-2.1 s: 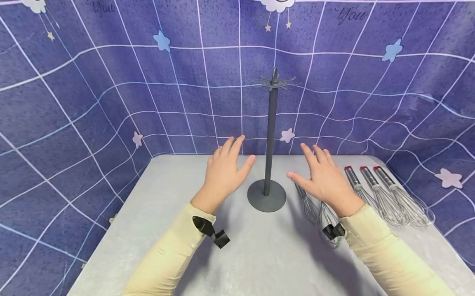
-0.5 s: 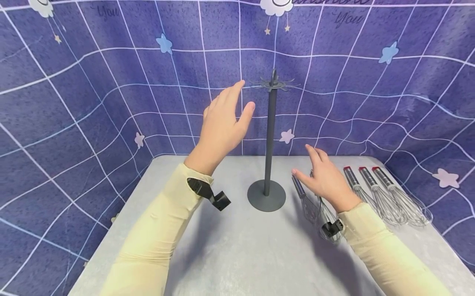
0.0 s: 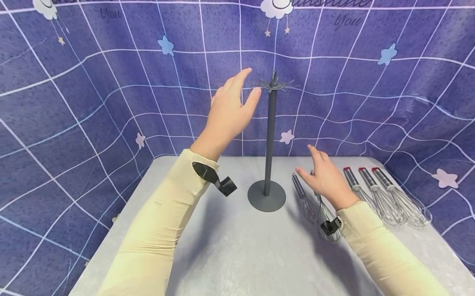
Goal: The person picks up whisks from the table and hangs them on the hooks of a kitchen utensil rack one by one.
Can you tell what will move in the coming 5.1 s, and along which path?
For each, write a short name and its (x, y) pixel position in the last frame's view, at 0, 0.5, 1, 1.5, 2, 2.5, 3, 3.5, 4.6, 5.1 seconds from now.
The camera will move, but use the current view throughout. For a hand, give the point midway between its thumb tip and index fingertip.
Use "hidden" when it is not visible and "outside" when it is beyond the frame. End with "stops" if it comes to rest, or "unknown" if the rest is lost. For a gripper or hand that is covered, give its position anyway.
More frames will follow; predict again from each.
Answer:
left hand: (250, 77) (259, 67) (264, 60) (271, 57) (275, 63) (276, 69) (276, 69) (275, 70) (269, 79) (269, 80)

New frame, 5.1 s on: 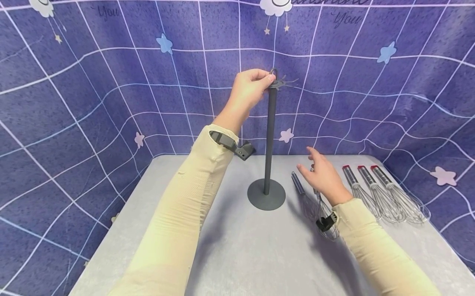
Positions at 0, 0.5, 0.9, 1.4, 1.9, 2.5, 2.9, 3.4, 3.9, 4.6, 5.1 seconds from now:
right hand: (298, 155) (301, 153) (302, 153) (302, 155) (301, 161) (300, 166) (300, 169) (299, 173) (297, 175) (294, 180) (293, 180)

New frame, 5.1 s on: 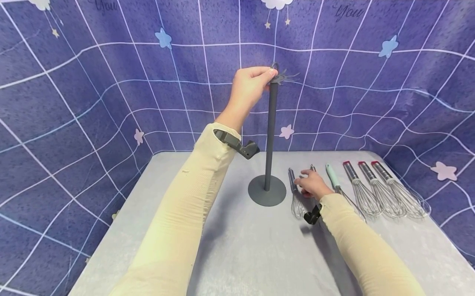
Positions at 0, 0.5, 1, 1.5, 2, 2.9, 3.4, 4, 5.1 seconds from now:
small steel whisk: (295, 193) (295, 193) (294, 193) (294, 193) (294, 194) (298, 185) (301, 177) (304, 169) (307, 159)
right hand: (293, 176) (290, 176) (289, 178) (288, 179) (288, 179) (292, 171) (294, 163) (297, 156) (301, 145)

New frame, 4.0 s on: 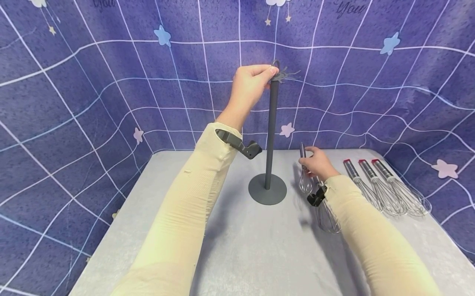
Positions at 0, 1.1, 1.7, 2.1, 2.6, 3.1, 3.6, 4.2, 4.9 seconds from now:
small steel whisk: (304, 168) (308, 158) (307, 151) (308, 147) (307, 141) (308, 134) (309, 128) (308, 123) (308, 119)
right hand: (298, 154) (301, 144) (301, 138) (301, 133) (302, 127) (303, 119) (304, 113) (305, 108) (304, 104)

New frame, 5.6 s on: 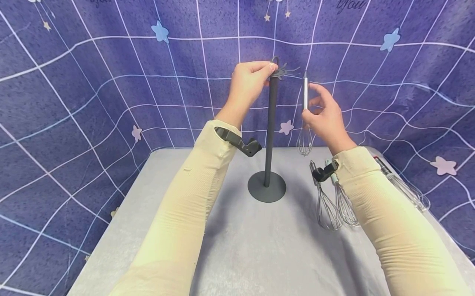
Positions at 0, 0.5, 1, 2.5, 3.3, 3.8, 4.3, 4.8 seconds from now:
small steel whisk: (305, 113) (305, 110) (305, 108) (298, 110) (293, 111) stops
right hand: (302, 99) (301, 96) (301, 94) (295, 97) (291, 99) (288, 101) stops

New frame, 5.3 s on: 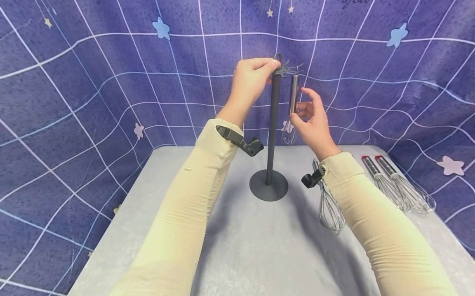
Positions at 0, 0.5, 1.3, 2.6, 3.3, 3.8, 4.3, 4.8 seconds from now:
right hand: (291, 102) (296, 101) (305, 101) (313, 104) (312, 105) (311, 105) stops

